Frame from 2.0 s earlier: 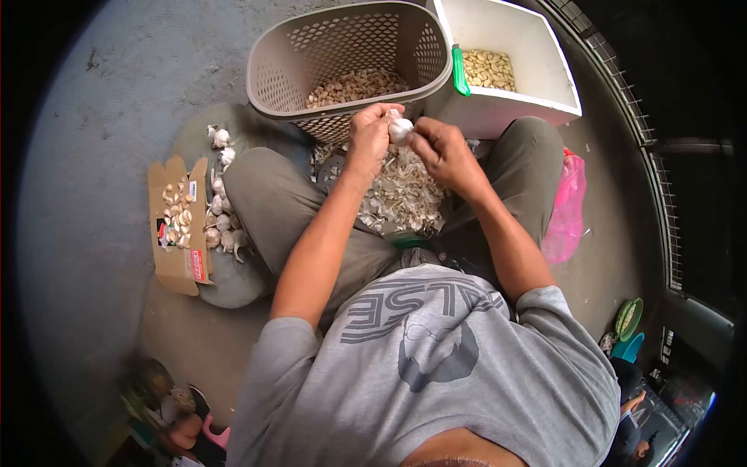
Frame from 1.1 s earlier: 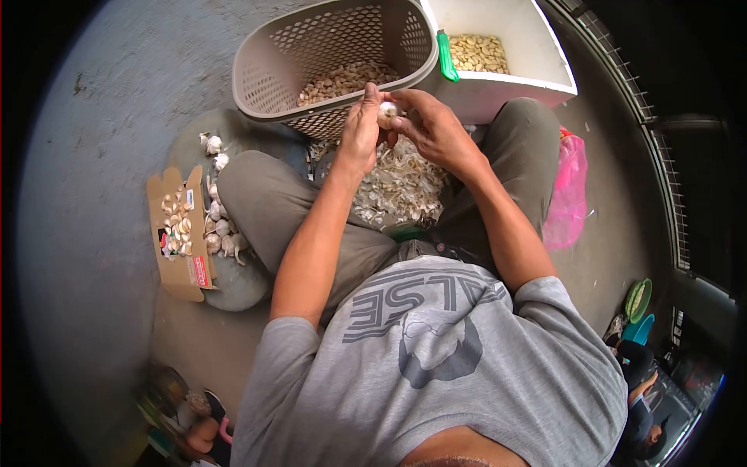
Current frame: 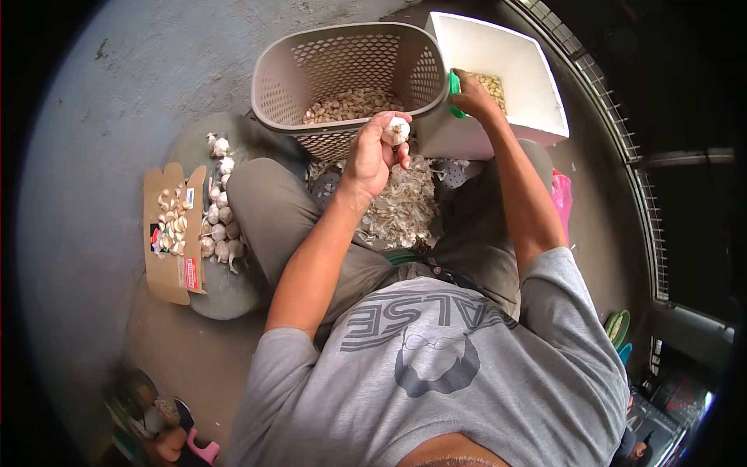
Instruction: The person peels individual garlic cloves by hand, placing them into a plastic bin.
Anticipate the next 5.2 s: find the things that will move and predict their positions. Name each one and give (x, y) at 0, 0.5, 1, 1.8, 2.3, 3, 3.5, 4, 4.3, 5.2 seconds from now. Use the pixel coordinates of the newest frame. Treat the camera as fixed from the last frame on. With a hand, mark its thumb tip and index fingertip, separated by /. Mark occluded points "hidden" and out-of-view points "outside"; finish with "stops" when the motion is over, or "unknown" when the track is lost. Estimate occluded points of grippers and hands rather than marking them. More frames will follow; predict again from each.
white garlic bulb: (396, 131) (391, 122) (389, 125) (393, 123) (397, 130) (396, 128) (395, 130) (384, 119) (398, 130) (411, 128)
green utility knife: (455, 93) (460, 106) (417, 131) (433, 156) (426, 146) (416, 141) (424, 137) (413, 163) (426, 133) (444, 170)
left hand: (385, 114)/(407, 120) (378, 109)/(399, 111) (379, 108)/(391, 116) (379, 107)/(392, 107) (387, 110)/(400, 120) (385, 110)/(397, 120) (390, 113)/(400, 121) (367, 103)/(385, 113) (385, 103)/(407, 122) (401, 113)/(414, 115)
right hand: (455, 94)/(454, 72) (453, 93)/(448, 94) (413, 140)/(411, 123) (409, 125)/(409, 131) (415, 156)/(408, 143) (401, 150)/(406, 142) (406, 137)/(411, 126) (405, 174)/(412, 161) (418, 140)/(417, 127) (418, 129)/(414, 125)

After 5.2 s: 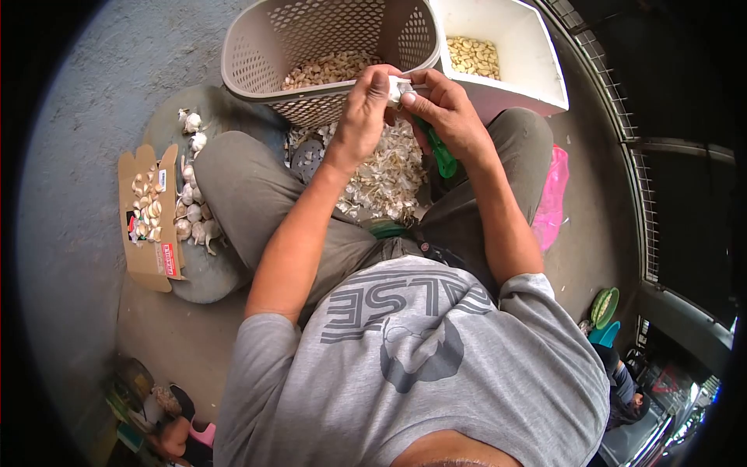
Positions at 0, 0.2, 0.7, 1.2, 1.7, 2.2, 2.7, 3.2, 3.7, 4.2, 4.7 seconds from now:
white garlic bulb: (397, 90) (399, 88) (394, 86) (394, 92) (397, 95) (392, 93) (395, 88) (396, 94) (402, 105) (400, 102) (399, 92)
green utility knife: (434, 138) (443, 134) (440, 139) (443, 141) (451, 143) (456, 142) (439, 118) (437, 91) (434, 102) (447, 120) (439, 95)
left hand: (385, 74)/(400, 76) (398, 90)/(404, 71) (404, 99)/(393, 70) (405, 109)/(401, 78) (411, 106)/(402, 83) (400, 99)/(394, 75) (399, 91)/(399, 67) (414, 100)/(398, 72) (415, 116)/(403, 90) (414, 115)/(398, 76) (406, 96)/(397, 72)
right hand: (405, 92)/(401, 87) (413, 90)/(408, 80) (410, 88)/(404, 81) (410, 86)/(411, 92) (414, 90)/(420, 94) (416, 135)/(415, 110) (410, 90)/(416, 79) (425, 87)/(434, 86) (421, 103)/(431, 101) (421, 106)/(424, 101) (428, 98)/(423, 85)

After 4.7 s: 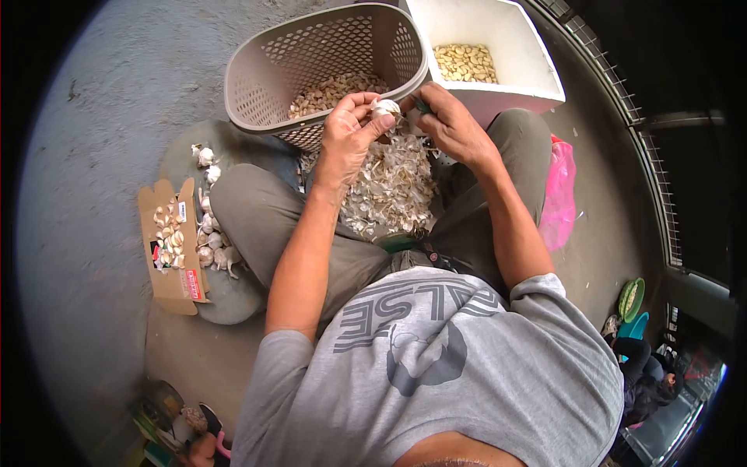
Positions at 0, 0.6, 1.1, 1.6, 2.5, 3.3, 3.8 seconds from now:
white garlic bulb: (385, 111) (367, 121) (373, 127) (378, 126) (375, 117) (373, 121) (378, 105)
green utility knife: (424, 109) (404, 119) (401, 128) (401, 136) (407, 130) (401, 143) (415, 126)
left hand: (391, 115)/(382, 93) (358, 95)/(377, 113) (369, 101)/(382, 115) (370, 103)/(384, 116) (362, 95)/(381, 107) (358, 96)/(376, 114) (358, 94)/(380, 93)
right hand: (414, 113)/(407, 101) (397, 124)/(398, 116) (388, 138)/(397, 127) (384, 141)/(397, 133) (381, 133)/(384, 122) (382, 163)/(381, 153) (405, 137)/(402, 122)

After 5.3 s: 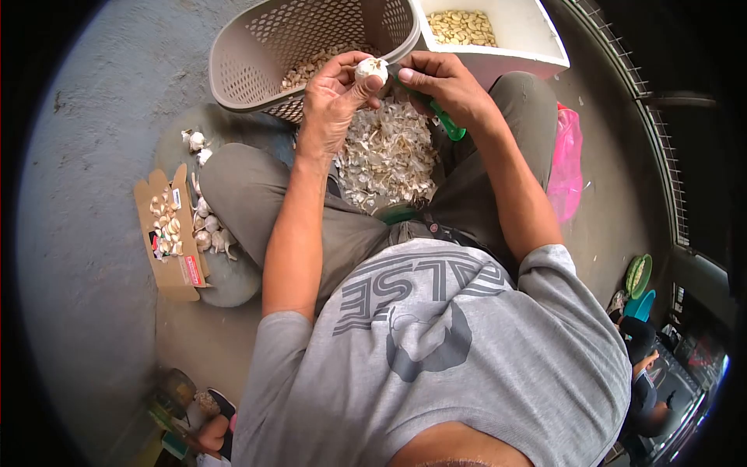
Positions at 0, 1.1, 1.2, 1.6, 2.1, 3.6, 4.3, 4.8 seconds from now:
green utility knife: (439, 112) (422, 82) (420, 75) (413, 74) (429, 87) (400, 80) (410, 83) (412, 83)
left hand: (379, 80)/(373, 57) (394, 88)/(379, 66) (397, 89)/(381, 67) (398, 94)/(385, 74) (371, 77)/(376, 60) (390, 86)/(373, 64) (391, 89)/(381, 75) (372, 77)/(370, 60)
right hand: (397, 73)/(389, 78) (396, 75)/(401, 73) (397, 75)/(403, 70) (402, 78)/(417, 73) (397, 76)/(399, 67) (408, 88)/(410, 81) (394, 89)/(402, 79) (403, 96)/(404, 78)

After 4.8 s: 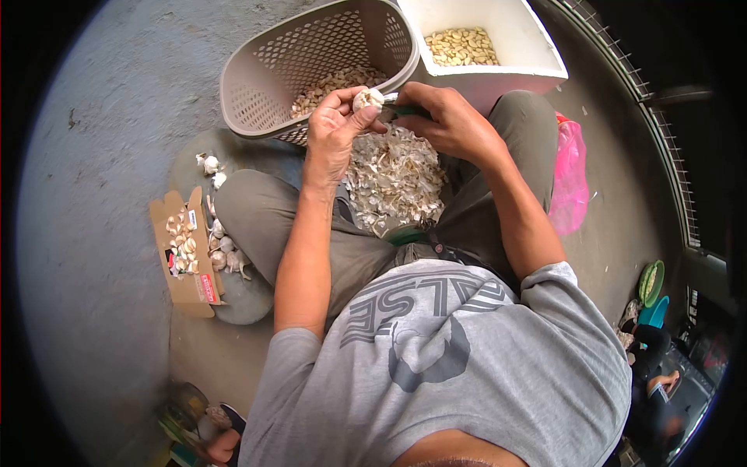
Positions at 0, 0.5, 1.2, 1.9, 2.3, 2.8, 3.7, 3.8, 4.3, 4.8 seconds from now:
white garlic bulb: (368, 103) (370, 103) (372, 115) (382, 122) (372, 103) (369, 102) (355, 96) (360, 99) (369, 104) (367, 103)
green utility knife: (410, 111) (396, 104) (395, 112) (418, 121) (398, 106) (395, 114) stops
left hand: (372, 107)/(370, 89) (365, 106)/(373, 84) (371, 113)/(382, 98) (364, 111)/(390, 109) (362, 97)/(375, 90) (370, 101)/(374, 89) (367, 97)/(358, 83) (368, 102)/(365, 82) (376, 112)/(368, 90) (372, 109)/(357, 87)
right hand: (401, 123)/(402, 106) (404, 106)/(399, 93) (406, 119)/(396, 105) (398, 120)/(399, 127) (402, 114)/(404, 104) (400, 122)/(408, 117) (381, 112)/(385, 106) (386, 114)/(388, 102) (392, 118)/(392, 110) (389, 117)/(391, 111)

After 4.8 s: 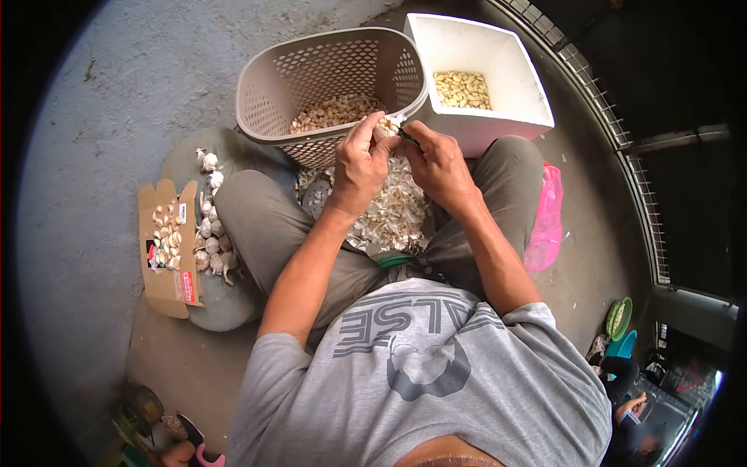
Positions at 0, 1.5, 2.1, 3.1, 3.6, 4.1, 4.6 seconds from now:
white garlic bulb: (388, 128) (397, 138) (398, 138) (381, 132) (367, 136) stops
green utility knife: (411, 139) (437, 186) (438, 169) (423, 148) (415, 154) (417, 148) (431, 142)
left hand: (392, 134)/(382, 112) (401, 150)/(395, 124) (403, 144)/(405, 123) (375, 128)/(383, 118) (373, 133)/(372, 124) (386, 130)/(383, 126) (392, 136)/(391, 128)
right hand: (406, 143)/(409, 138) (413, 147)/(416, 147) (405, 134)/(414, 131) (396, 110)/(397, 114) (386, 125)/(390, 125) (392, 118)/(393, 112) (405, 139)/(403, 124)

